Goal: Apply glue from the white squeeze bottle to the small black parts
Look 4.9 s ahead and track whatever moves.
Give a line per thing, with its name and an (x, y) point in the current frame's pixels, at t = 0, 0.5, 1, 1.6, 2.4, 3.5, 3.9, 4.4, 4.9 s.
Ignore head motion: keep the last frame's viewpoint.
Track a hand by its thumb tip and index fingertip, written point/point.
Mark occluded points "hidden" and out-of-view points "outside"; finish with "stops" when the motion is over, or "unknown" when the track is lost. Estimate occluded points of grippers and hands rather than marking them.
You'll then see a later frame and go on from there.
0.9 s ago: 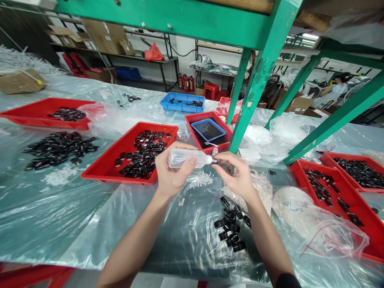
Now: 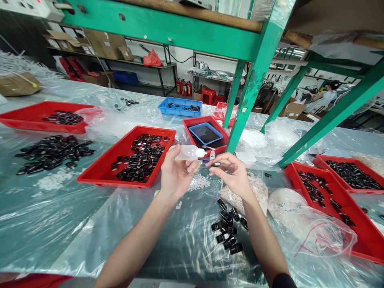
translucent white squeeze bottle: (187, 153) (185, 153) (185, 153) (185, 154) (185, 162) (185, 163) (185, 164) (185, 161) (178, 154)
small black plastic part: (217, 164) (221, 157) (225, 156) (225, 160) (217, 163) (215, 163) stops
left hand: (184, 142)/(189, 158) (182, 142)/(187, 158) (180, 142)/(187, 156) (182, 144)/(187, 159) (187, 158)/(194, 157) (191, 161)/(192, 156) (192, 162)/(192, 156) (188, 156)/(191, 156) (178, 147)/(185, 151)
right hand: (209, 168)/(214, 163) (217, 159)/(213, 159) (221, 155)/(219, 162) (227, 154)/(219, 164) (216, 163)/(212, 159) (216, 164)/(211, 160) (215, 164)/(211, 160) (216, 163)/(212, 159) (214, 159)/(212, 157)

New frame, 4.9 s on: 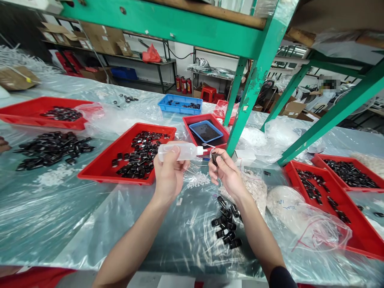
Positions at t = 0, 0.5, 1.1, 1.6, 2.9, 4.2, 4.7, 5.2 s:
translucent white squeeze bottle: (180, 151) (180, 151) (180, 153) (188, 158) stops
small black plastic part: (215, 158) (214, 159) (212, 163) (213, 163) (214, 164) stops
left hand: (180, 144)/(186, 148) (180, 144)/(186, 148) (181, 146)/(187, 150) (190, 154)/(194, 153) (195, 156)/(196, 153) (191, 150)/(192, 156) (192, 154)/(195, 154) (193, 154)/(195, 153)
right hand: (215, 156)/(213, 154) (208, 162)/(206, 162) (205, 167)/(203, 167) (205, 168)/(205, 166) (205, 167)/(206, 165) (203, 169)/(208, 165) stops

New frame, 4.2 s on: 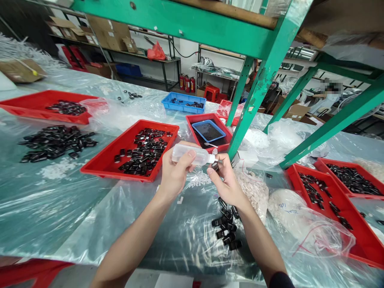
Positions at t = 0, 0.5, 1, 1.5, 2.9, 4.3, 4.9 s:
translucent white squeeze bottle: (192, 155) (193, 157) (193, 157) (193, 157) (186, 153) (190, 160) (185, 161)
left hand: (198, 149)/(197, 155) (197, 153)/(200, 153) (199, 154)/(200, 153) (198, 153)/(199, 152) (189, 145)/(194, 150) (194, 156)/(196, 153) (195, 158)/(195, 156)
right hand: (207, 169)/(212, 165) (209, 168)/(215, 165) (208, 168)/(215, 166) (208, 168)/(214, 165) (219, 164)/(209, 172) (216, 165)/(216, 162) (211, 167)/(210, 164)

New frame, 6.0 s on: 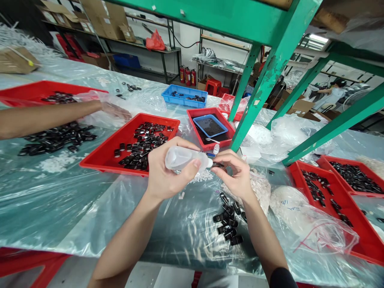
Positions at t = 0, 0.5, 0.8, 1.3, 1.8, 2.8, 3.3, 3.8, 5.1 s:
translucent white squeeze bottle: (187, 160) (186, 160) (177, 155) (184, 155) (183, 156) (188, 162) (189, 163) (189, 163) (189, 139)
small black plastic part: (218, 166) (218, 165) (220, 164) (227, 159) (219, 163) (222, 164) stops
left hand: (201, 158)/(198, 155) (198, 159)/(198, 154) (182, 151)/(188, 150) (190, 151)/(192, 152) (189, 152)/(193, 150) (198, 162)/(199, 154) (200, 161)/(200, 155) (202, 162)/(201, 155) (189, 140)/(194, 135)
right hand: (210, 167)/(211, 164) (212, 168)/(212, 164) (215, 168)/(215, 163) (229, 158)/(216, 159) (214, 167)/(213, 158) (217, 169)/(217, 161) (217, 170)/(217, 162) (217, 170)/(218, 162) (218, 167)/(225, 163)

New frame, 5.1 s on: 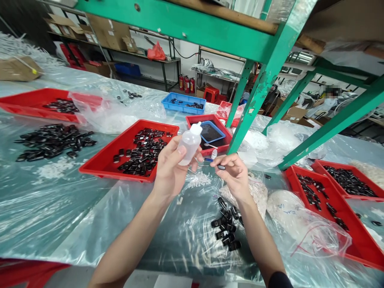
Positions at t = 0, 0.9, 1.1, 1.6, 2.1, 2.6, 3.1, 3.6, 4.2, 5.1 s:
translucent white squeeze bottle: (189, 145) (195, 152) (194, 154) (195, 167) (198, 171) (200, 170) (201, 171) (202, 170) (199, 164) (199, 226)
small black plastic part: (221, 167) (227, 162) (224, 164) (229, 166) (231, 165) (231, 166) (232, 167) (231, 166) (231, 165) (244, 149)
left hand: (189, 146)/(193, 141) (197, 152)/(200, 146) (196, 150)/(199, 145) (200, 168)/(202, 157) (208, 171)/(206, 162) (210, 171)/(207, 163) (211, 172)/(208, 163) (211, 171)/(208, 163) (205, 165)/(205, 151) (203, 229)/(201, 217)
right hand: (216, 170)/(222, 167) (231, 157)/(218, 162) (225, 163)/(216, 161) (232, 166)/(232, 166) (232, 168)/(236, 167) (232, 169)/(236, 168) (233, 169)/(236, 169) (233, 169)/(236, 170) (233, 166)/(237, 167) (248, 148)/(248, 149)

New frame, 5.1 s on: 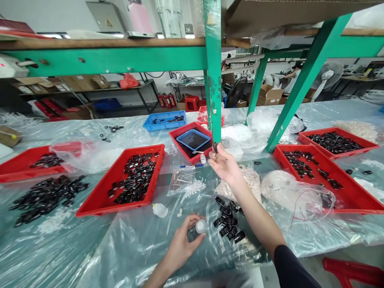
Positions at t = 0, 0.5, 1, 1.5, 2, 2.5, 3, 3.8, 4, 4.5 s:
small black plastic part: (215, 147) (214, 160) (205, 170) (190, 165) (190, 167) (191, 168) (190, 164) (191, 159) stops
left hand: (204, 231)/(201, 221) (181, 210)/(179, 204) (207, 174)/(206, 161) (192, 168)/(197, 159) (190, 168)/(191, 164) (191, 170)/(193, 162) (191, 167)/(192, 161) (191, 162)/(195, 162) (191, 162)/(195, 162) (192, 163)/(195, 158)
right hand: (216, 145)/(219, 145) (215, 161)/(216, 157) (207, 168)/(207, 163) (191, 168)/(191, 167) (192, 168)/(187, 166) (192, 168)/(187, 165) (190, 168)/(188, 167) (187, 165)/(190, 170) stops

